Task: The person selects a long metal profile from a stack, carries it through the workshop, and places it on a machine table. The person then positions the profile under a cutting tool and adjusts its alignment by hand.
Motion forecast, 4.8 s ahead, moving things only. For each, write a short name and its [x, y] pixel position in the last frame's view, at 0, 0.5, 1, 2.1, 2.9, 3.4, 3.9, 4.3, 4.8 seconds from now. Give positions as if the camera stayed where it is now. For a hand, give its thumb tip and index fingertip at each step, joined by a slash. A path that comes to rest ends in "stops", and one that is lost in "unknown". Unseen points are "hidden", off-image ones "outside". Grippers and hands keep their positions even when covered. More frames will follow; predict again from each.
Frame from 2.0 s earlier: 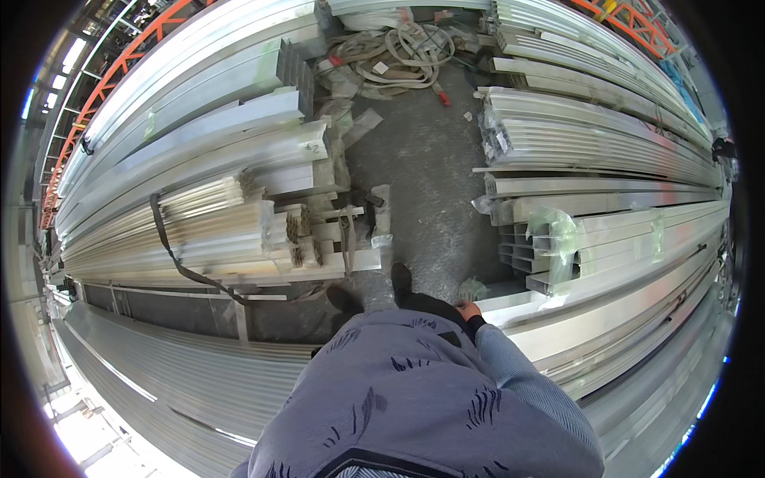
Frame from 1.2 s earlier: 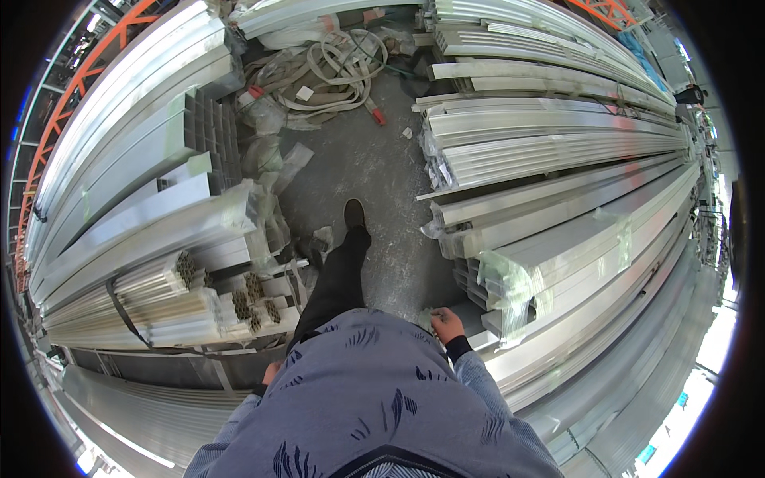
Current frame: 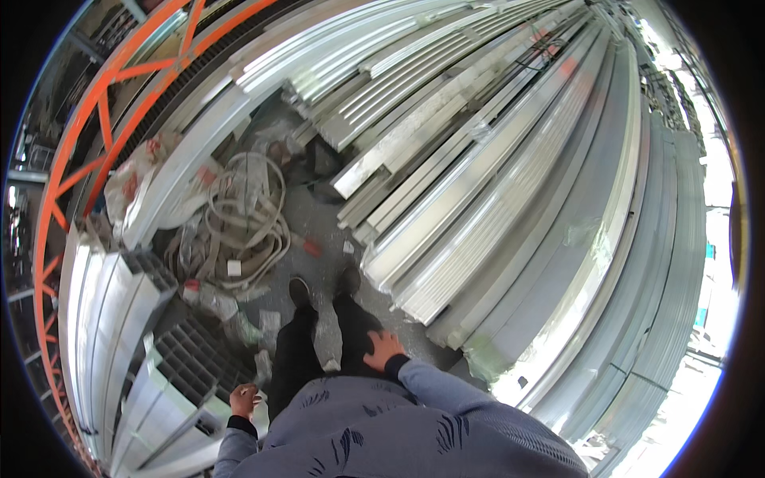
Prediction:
long silver aluminium angle profile: [412, 179] [412, 179] [412, 179] [412, 179] [378, 197] stops
left hand: [252, 388]/[254, 386] [279, 286]/[275, 285] [297, 270]/[296, 271] [343, 226]/[340, 231] [342, 225]/[338, 230] [349, 235]/[349, 241] [349, 248]/[352, 238] [352, 237]/[352, 240] [352, 248]/[351, 240]
right hand: [365, 355]/[370, 333] [333, 368]/[356, 353] [325, 349]/[354, 337] [351, 354]/[370, 338] [423, 218]/[431, 200] [423, 217]/[432, 206] stops

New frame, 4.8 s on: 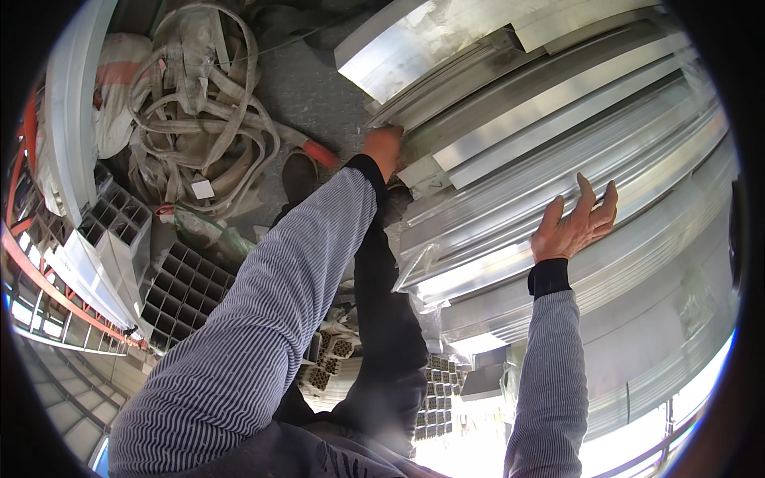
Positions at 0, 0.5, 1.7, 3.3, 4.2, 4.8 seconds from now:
left hand: [397, 152]/[398, 139] [393, 146]/[403, 128] [390, 146]/[396, 136] [393, 126]/[390, 133] [394, 128]/[389, 140] [401, 132]/[390, 140]

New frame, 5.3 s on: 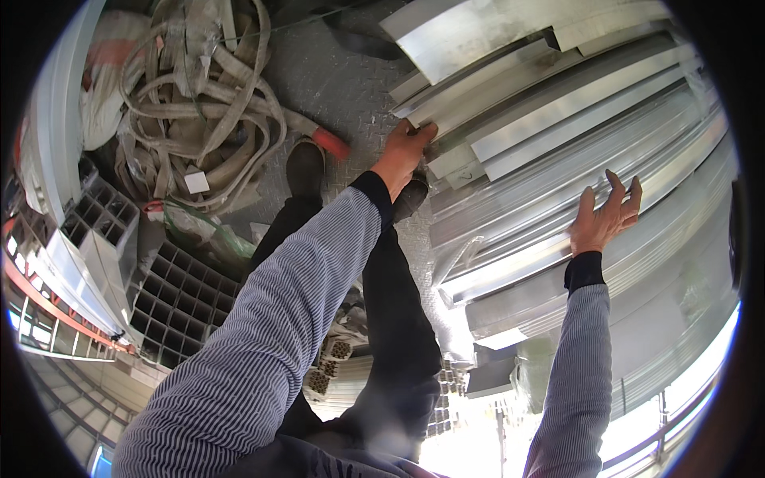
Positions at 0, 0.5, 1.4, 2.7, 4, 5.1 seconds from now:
long silver aluminium angle profile: [502, 81] [509, 80] [517, 76] [512, 81] [584, 71] [608, 77]
left hand: [436, 126]/[429, 130] [437, 124]/[435, 127] [434, 122]/[439, 128] [427, 126]/[434, 126] [465, 131]/[451, 115] [519, 146]/[493, 111]
right hand: [590, 190]/[609, 171] [570, 165]/[590, 135] [472, 103]/[467, 99] [443, 138]/[477, 125] [448, 132]/[451, 129] [651, 66]/[645, 79]

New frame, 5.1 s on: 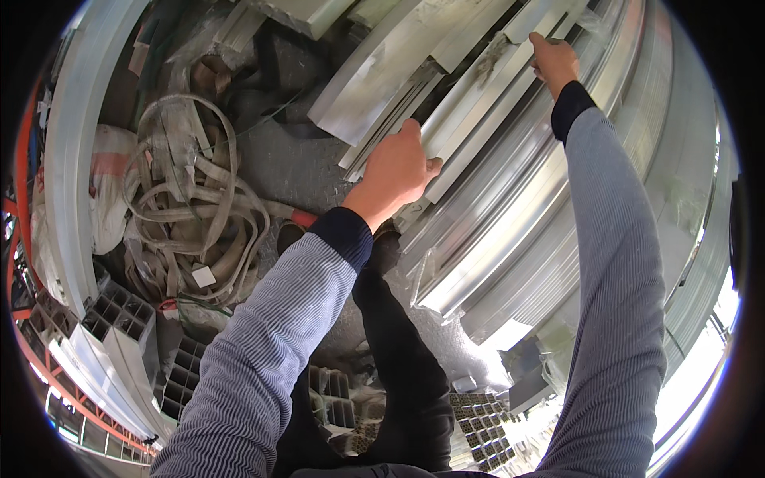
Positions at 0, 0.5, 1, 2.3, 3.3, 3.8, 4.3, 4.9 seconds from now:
long silver aluminium angle profile: [493, 72] [493, 78] [489, 76] [568, 105] hidden hidden hidden hidden
left hand: [440, 165]/[410, 147] [450, 166]/[414, 142] [421, 129]/[416, 151] [445, 267]/[424, 265] outside unknown
right hand: [530, 37]/[533, 52] [511, 58]/[515, 71] [428, 159]/[434, 168] [492, 161]/[487, 167] outside unknown

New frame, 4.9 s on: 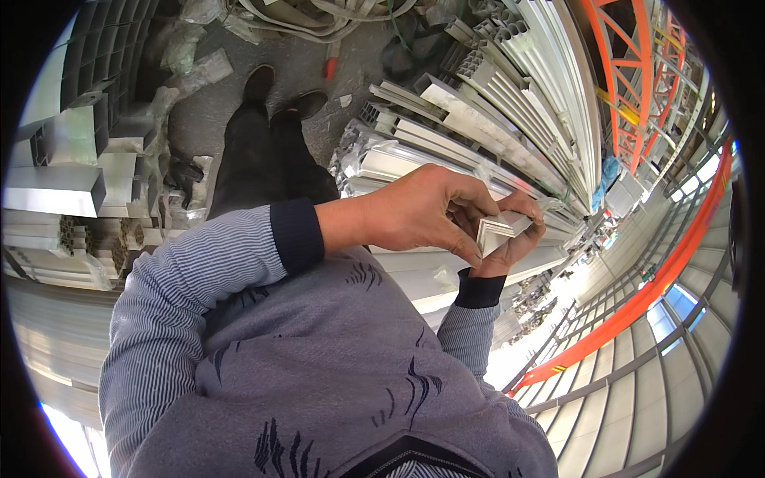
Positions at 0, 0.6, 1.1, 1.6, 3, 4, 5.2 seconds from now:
long silver aluminium angle profile: [507, 227] [486, 221] [475, 208] [470, 194] [464, 199] [478, 182] [482, 190]
left hand: [472, 262]/[493, 220] [413, 253]/[431, 216] [390, 243]/[409, 206] [376, 225]/[394, 193] [340, 219]/[359, 184] [352, 181]/[348, 159] [340, 160]/[339, 138]
right hand: [541, 221]/[536, 222] [501, 224]/[492, 225] [485, 214]/[477, 214] [474, 205]/[466, 201] [432, 196]/[427, 194] [420, 172]/[415, 156] [402, 143]/[409, 141]

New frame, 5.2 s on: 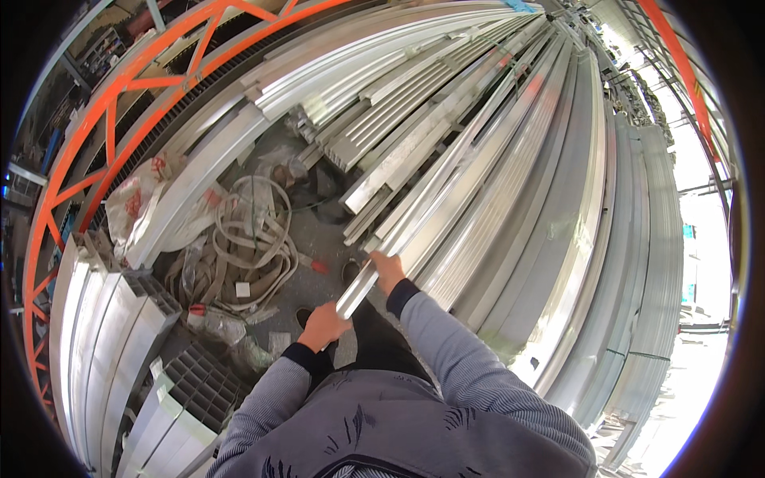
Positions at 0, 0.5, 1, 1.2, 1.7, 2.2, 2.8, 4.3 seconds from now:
long silver aluminium angle profile: [436, 197] [425, 189] [429, 200] [429, 201] [421, 204] [419, 205] [430, 194] [412, 193]
left hand: [348, 323]/[337, 314] [336, 329]/[324, 322] [344, 334]/[328, 326] [346, 322]/[332, 328] [334, 315]/[336, 339] [348, 333]/[337, 338] [350, 343]/[336, 339] [338, 324]/[327, 320]
right hand: [368, 263]/[370, 255] [356, 263]/[355, 266] [360, 274]/[363, 276] [366, 274]/[368, 275] [368, 273]/[370, 273] [368, 270]/[370, 271] [391, 259]/[385, 242] [418, 180]/[413, 187]

